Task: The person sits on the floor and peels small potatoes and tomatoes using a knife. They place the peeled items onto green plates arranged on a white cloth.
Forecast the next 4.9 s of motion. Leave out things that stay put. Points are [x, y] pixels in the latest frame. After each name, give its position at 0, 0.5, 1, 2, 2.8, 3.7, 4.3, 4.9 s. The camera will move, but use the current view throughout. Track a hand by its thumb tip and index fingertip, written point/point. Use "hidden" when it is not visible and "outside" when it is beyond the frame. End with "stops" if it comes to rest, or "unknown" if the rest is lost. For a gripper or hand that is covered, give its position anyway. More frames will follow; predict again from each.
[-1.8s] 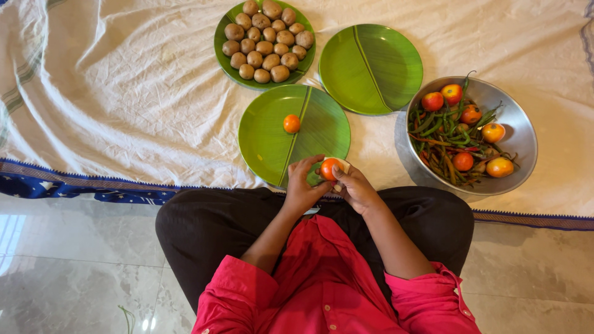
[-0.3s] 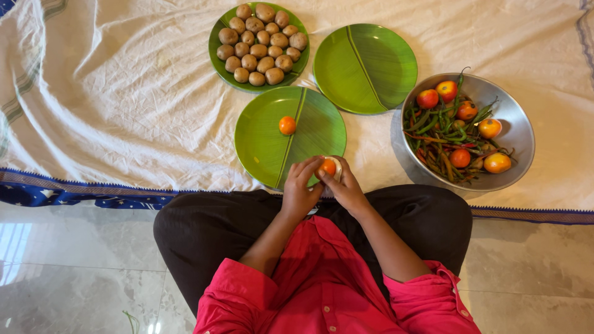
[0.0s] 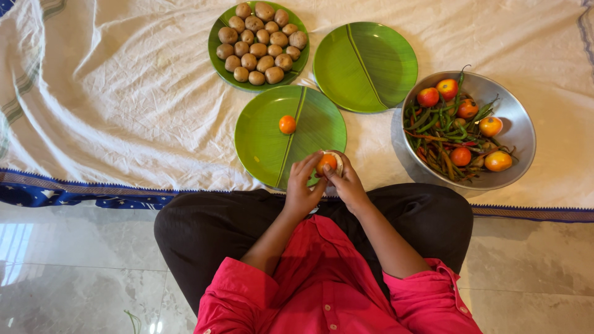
small white wiping cloth: [339, 163] [336, 166] [335, 164] [335, 172] [334, 165] [331, 175] [334, 171] [332, 178]
right hand: [326, 165]/[325, 154] [340, 157]/[324, 153] [338, 158]/[323, 154] [342, 155]/[322, 154] [329, 162]/[322, 158] [337, 159]/[321, 157] [333, 160]/[319, 159] [340, 156]/[320, 159]

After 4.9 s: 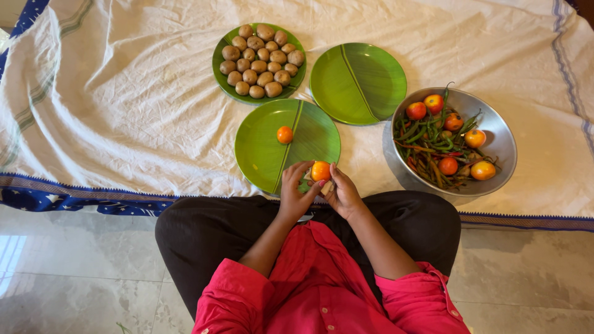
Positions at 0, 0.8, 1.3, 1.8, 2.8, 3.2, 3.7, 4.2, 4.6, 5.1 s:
small white wiping cloth: [329, 185] [330, 185] [329, 172] [327, 186] [331, 177] [328, 169] [329, 169] [330, 170] [329, 172] [330, 165]
right hand: [336, 163]/[317, 166] [335, 164]/[317, 167] [324, 171]/[315, 165] [331, 167]/[317, 168] [331, 166]/[320, 164] [326, 167]/[315, 165] [324, 171]/[316, 163] [327, 168]/[318, 162] [332, 167]/[317, 159] [325, 168]/[319, 156]

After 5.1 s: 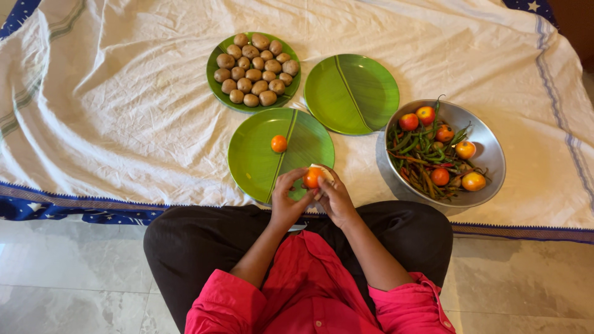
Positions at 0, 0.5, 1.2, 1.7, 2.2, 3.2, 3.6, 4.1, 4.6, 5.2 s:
orange-red tomato: [314, 177] [312, 185] [313, 188] [312, 190] [316, 188] [318, 181] [314, 175] stops
left hand: [313, 191]/[305, 171] [311, 197]/[308, 177] [308, 198]/[312, 178] [319, 202]/[311, 179] [318, 200]/[312, 180] [320, 194]/[307, 174] [311, 188]/[306, 168] stops
right hand: [321, 176]/[315, 165] [304, 193]/[311, 174] [304, 192]/[312, 176] [315, 188]/[306, 179] [311, 193]/[309, 181] [331, 175]/[313, 171] [325, 175]/[316, 165] [326, 175]/[315, 165] [326, 174]/[313, 168] [315, 181]/[314, 166]

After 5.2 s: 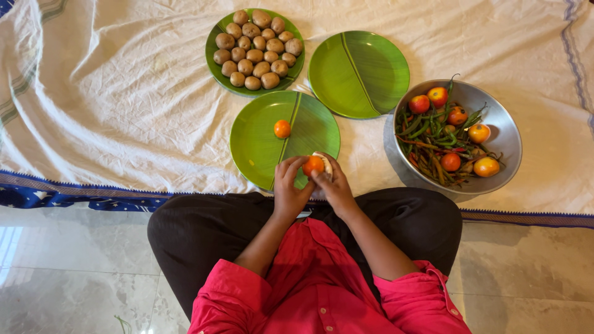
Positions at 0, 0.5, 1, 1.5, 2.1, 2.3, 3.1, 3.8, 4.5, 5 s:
orange-red tomato: [314, 166] [315, 167] [314, 166] [312, 169] [310, 171] [313, 169] [318, 174] [317, 175] [315, 178] [317, 172]
small white wiping cloth: [326, 164] [322, 182] [326, 165] [321, 168] [322, 167] [322, 166] [330, 171] [328, 171] [326, 174] [329, 167]
left hand: [315, 180]/[306, 158] [317, 179]/[307, 157] [316, 178]/[304, 158] [314, 184]/[308, 157] [312, 184]/[306, 162] [312, 184]/[306, 162] [318, 186]/[313, 163] [314, 188]/[311, 168] [311, 187]/[312, 169] [320, 184]/[309, 163]
right hand: [317, 169]/[316, 154] [326, 165]/[313, 159] [322, 166]/[316, 155] [310, 173]/[314, 154] [312, 169]/[310, 162] [308, 174]/[314, 157] [318, 174]/[313, 164] [313, 178]/[313, 166] [319, 172]/[310, 167] [325, 168]/[318, 159]

